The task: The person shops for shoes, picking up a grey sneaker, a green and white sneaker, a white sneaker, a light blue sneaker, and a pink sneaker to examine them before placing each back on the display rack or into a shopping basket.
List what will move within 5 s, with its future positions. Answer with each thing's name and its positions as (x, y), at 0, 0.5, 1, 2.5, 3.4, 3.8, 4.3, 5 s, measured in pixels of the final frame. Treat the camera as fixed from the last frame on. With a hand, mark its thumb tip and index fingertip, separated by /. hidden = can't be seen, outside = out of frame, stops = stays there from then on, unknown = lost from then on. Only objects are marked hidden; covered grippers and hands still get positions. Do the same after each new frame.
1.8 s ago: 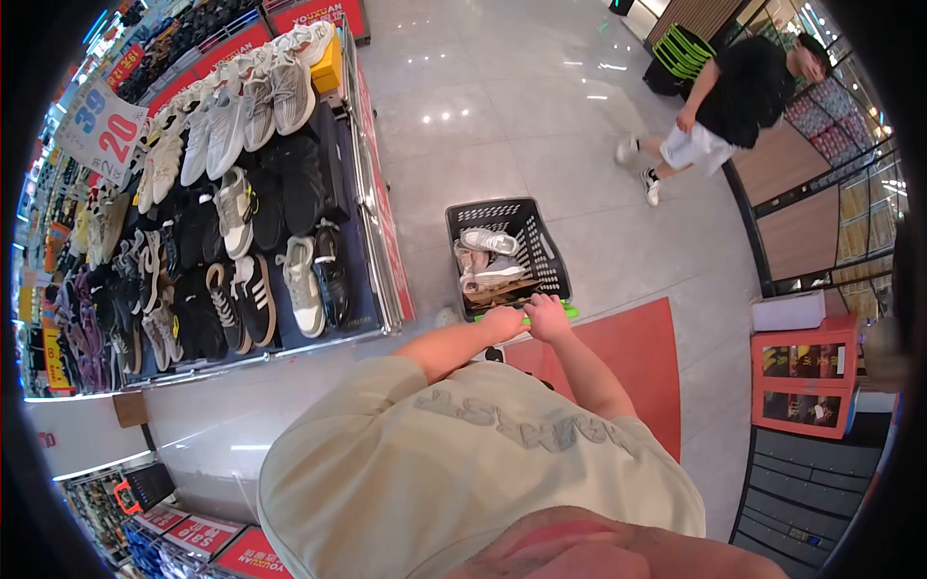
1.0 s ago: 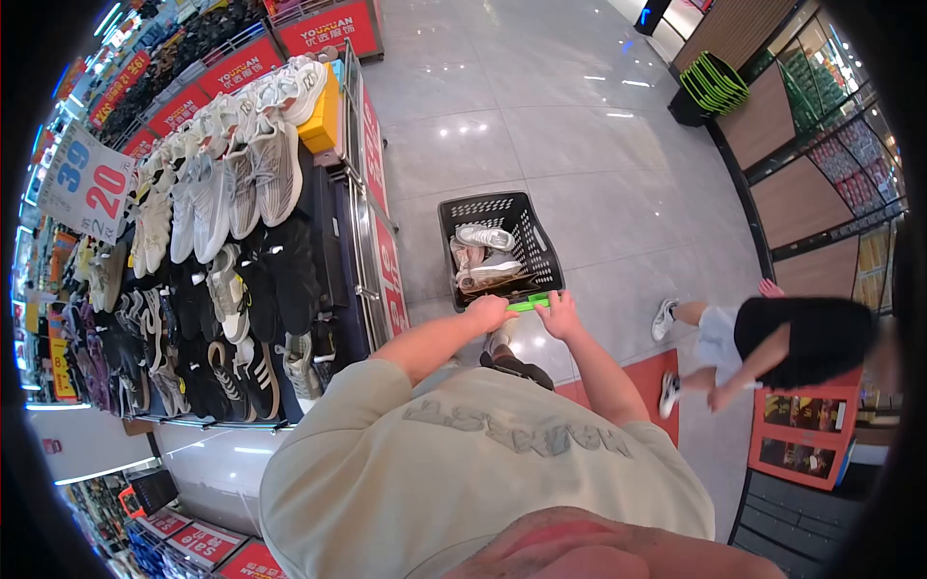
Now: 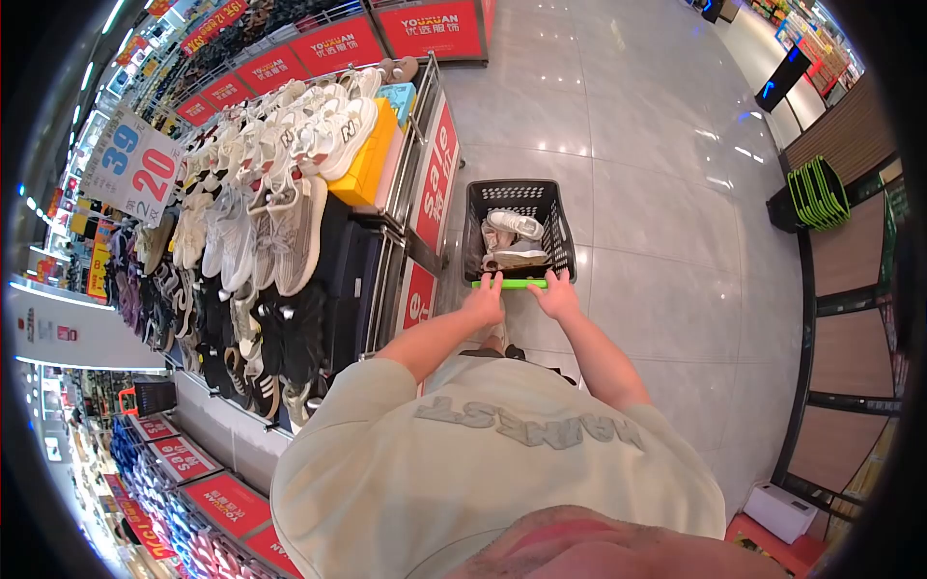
black shopping basket with green handle: (517, 232) (512, 180) (514, 143) (487, 59) (455, 44) (442, 40) (419, 42) (394, 45)
left hand: (499, 314)/(497, 273) (499, 252)/(505, 209) (494, 192)/(503, 156) (505, 68)/(502, 49) unknown
right hand: (529, 288)/(548, 274) (523, 222)/(541, 213) (519, 165)/(538, 163) (516, 59)/(522, 57) (490, 27)/(489, 25) (477, 20)/(475, 19) (453, 15)/(450, 16) (426, 18)/(423, 19)

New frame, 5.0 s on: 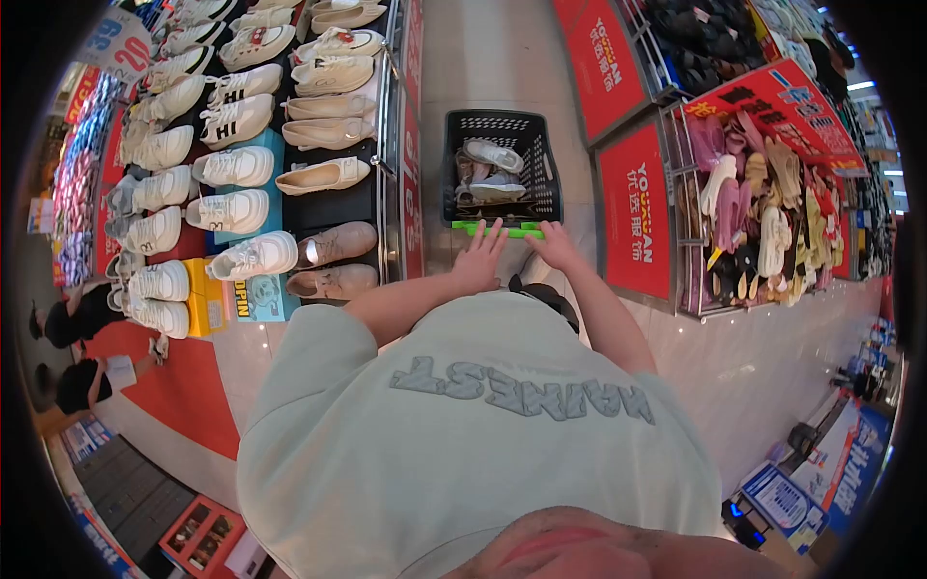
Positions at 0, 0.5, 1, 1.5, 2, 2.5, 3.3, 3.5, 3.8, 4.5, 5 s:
black shopping basket with green handle: (501, 171) (498, 164) (498, 154) (503, 144) (503, 127) (507, 112) (499, 99) stops
white sneaker with grey sole: (494, 155) (494, 155) (494, 155) (491, 171) (495, 165) (499, 144) (488, 163) (454, 186) (409, 247) (363, 251) (366, 207)
left hand: (504, 286)/(504, 233) (515, 236)/(523, 207) (518, 206)/(521, 194) (512, 201)/(524, 189) (511, 177)/(521, 170) (518, 149)/(524, 138) (549, 182)/(479, 103) (528, 229)/(419, 172) (420, 315)/(365, 306) (355, 410)/(341, 368) (317, 334)/(316, 312)
right hand: (527, 241)/(538, 229) (532, 234)/(537, 223) (515, 170)/(522, 175) (495, 152)/(499, 158) (502, 138)/(505, 142) (542, 90)/(542, 93) (571, 93)/(543, 95) (528, 123)/(499, 130) (476, 171)/(462, 197) (400, 270)/(363, 233) (381, 161)/(355, 144)

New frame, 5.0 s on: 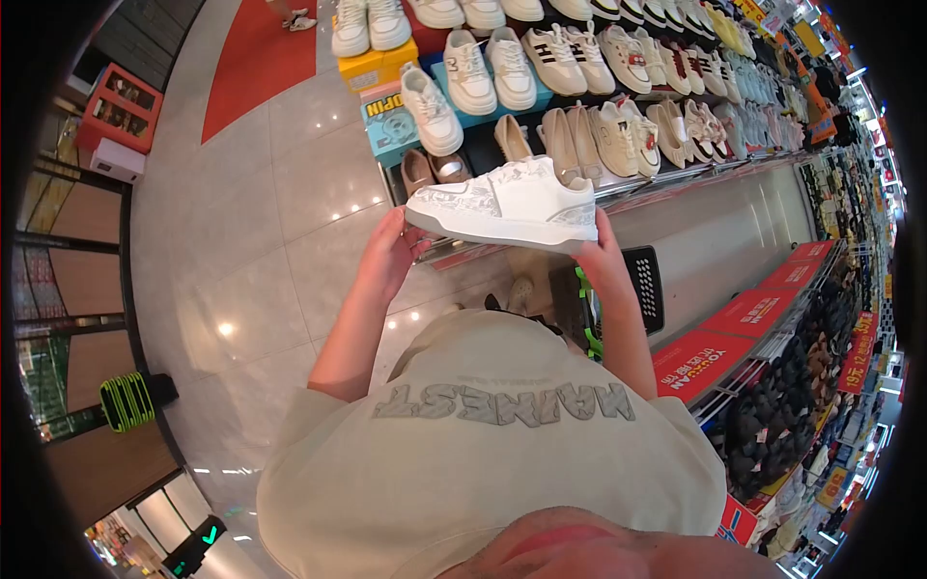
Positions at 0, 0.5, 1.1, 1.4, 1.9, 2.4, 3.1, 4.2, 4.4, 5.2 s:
white sneaker with grey sole: (501, 207) (640, 168) (623, 141) (572, 131) (465, 108) (380, 108) (464, 86) (510, 69) (508, 64) (518, 56)
left hand: (396, 211)/(414, 204) (513, 169)/(523, 164) (497, 185)/(502, 188) (453, 189)/(459, 189) (394, 173)/(382, 145) (317, 162)/(312, 147) (379, 147)/(357, 122) (466, 124)/(426, 80) (453, 120)/(413, 79) (402, 120)/(404, 114)
right hand: (576, 237)/(579, 203) (688, 215)/(686, 181) (671, 171)/(661, 138) (624, 168)/(621, 111) (569, 108)/(556, 84) (498, 121)/(498, 87) (560, 121)/(557, 84) (565, 102)/(557, 79) (567, 102)/(564, 76) (587, 97)/(589, 55)

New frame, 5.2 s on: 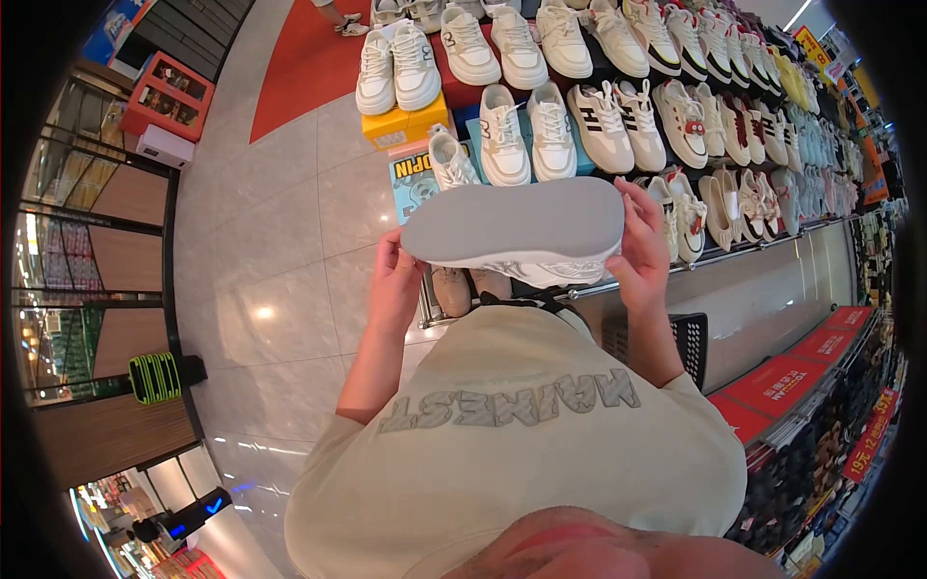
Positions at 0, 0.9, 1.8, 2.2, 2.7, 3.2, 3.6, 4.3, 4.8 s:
white sneaker with grey sole: (514, 229) (521, 205) (448, 238) (392, 220) (398, 196) (418, 195) stops
left hand: (403, 245)/(410, 229) (483, 284)/(463, 281) (427, 290)/(399, 259) (401, 272)/(392, 264) (421, 239)/(383, 235) (449, 238)/(401, 221) (449, 243)/(397, 232) (433, 316)/(400, 303) (440, 322)/(441, 317)
right hand: (605, 258)/(621, 197) (569, 175)/(583, 149) (503, 209)/(504, 193) (493, 197)/(487, 178) (566, 227)/(553, 222) (595, 232)/(585, 233) (604, 236)/(594, 240) (502, 281)/(498, 290) (480, 329)/(479, 330)

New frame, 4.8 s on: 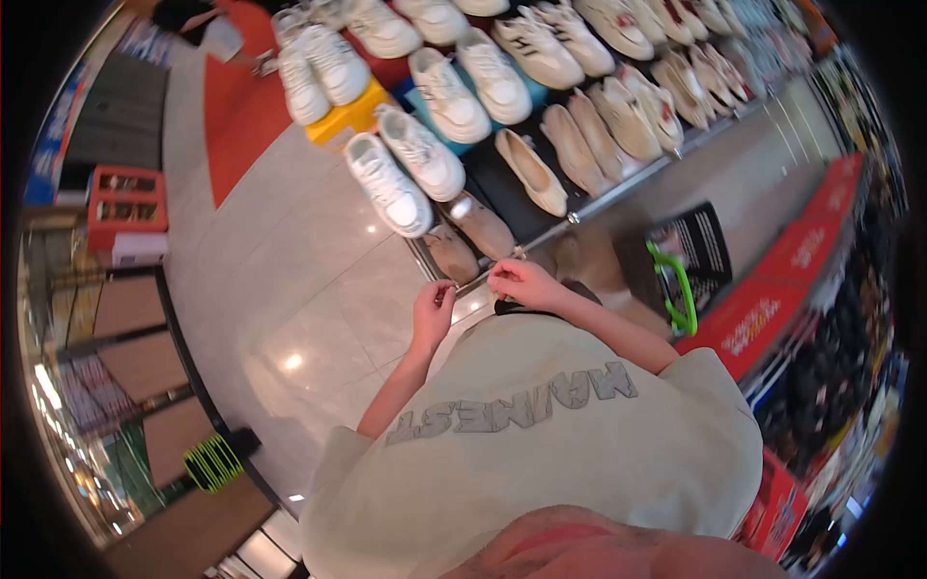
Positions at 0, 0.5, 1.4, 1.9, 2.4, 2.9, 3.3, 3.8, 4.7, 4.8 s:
black shopping basket with green handle: (687, 263) (687, 263) (700, 259) (686, 245) (700, 220) (707, 215) (706, 211) (705, 207) stops
grey sneaker with pink accents: hidden (685, 257) (685, 257) (685, 257) (685, 257) (685, 257) (685, 257) (685, 257) (676, 215) (680, 212)
left hand: (452, 292)/(450, 287) (604, 280)/(603, 273) (690, 226)/(691, 230) (661, 223)/(665, 231) (687, 215)/(683, 225) (701, 205)/(692, 215) (700, 204)/(691, 210) (703, 201)/(702, 208) (700, 199)/(696, 204) (701, 196)/(700, 201)
right hand: (492, 282)/(491, 283) (623, 317)/(624, 313) (734, 416)/(731, 415) (770, 365)/(767, 361) (787, 297)/(784, 287) (792, 255)/(786, 248) (769, 225)/(765, 220) (705, 228)/(707, 228) (675, 220)/(671, 224) (678, 220)/(676, 223)

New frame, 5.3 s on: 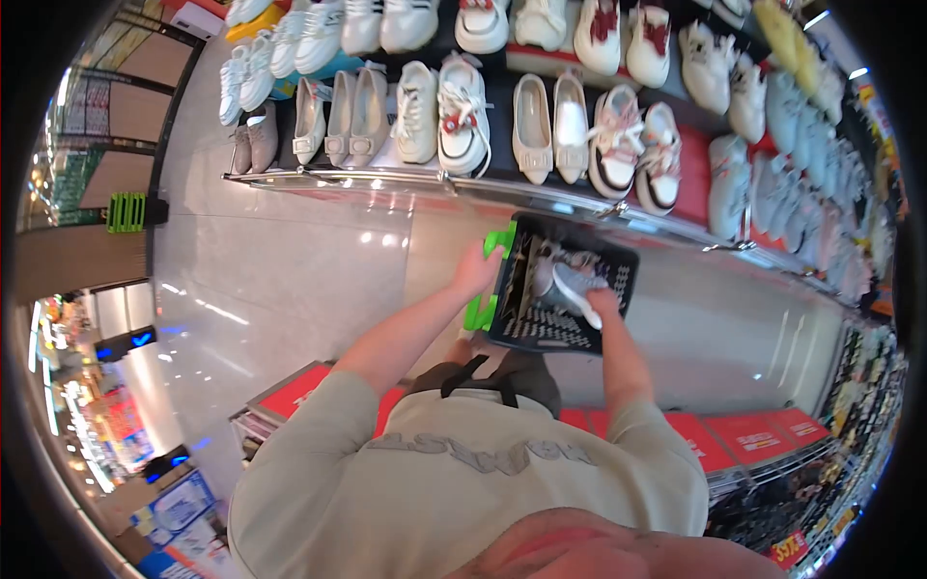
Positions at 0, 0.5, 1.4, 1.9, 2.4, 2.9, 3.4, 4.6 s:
grey sneaker with pink accents: (575, 291) (537, 252) (474, 276) (493, 293) (435, 283) (326, 272) (318, 279) (342, 246)
left hand: (501, 249)/(490, 249) (400, 307)/(423, 314) (383, 405)/(384, 401) (470, 426)/(469, 420) (380, 364)/(375, 355) (232, 308)/(240, 306) (206, 314)/(211, 309) (219, 322)/(208, 276)
right hand: (588, 290)/(591, 297) (530, 323)/(518, 326) (438, 434)/(438, 435) (498, 435)/(498, 432) (404, 393)/(399, 388) (288, 368)/(273, 316) (238, 332)/(236, 302) (265, 294)/(276, 253)

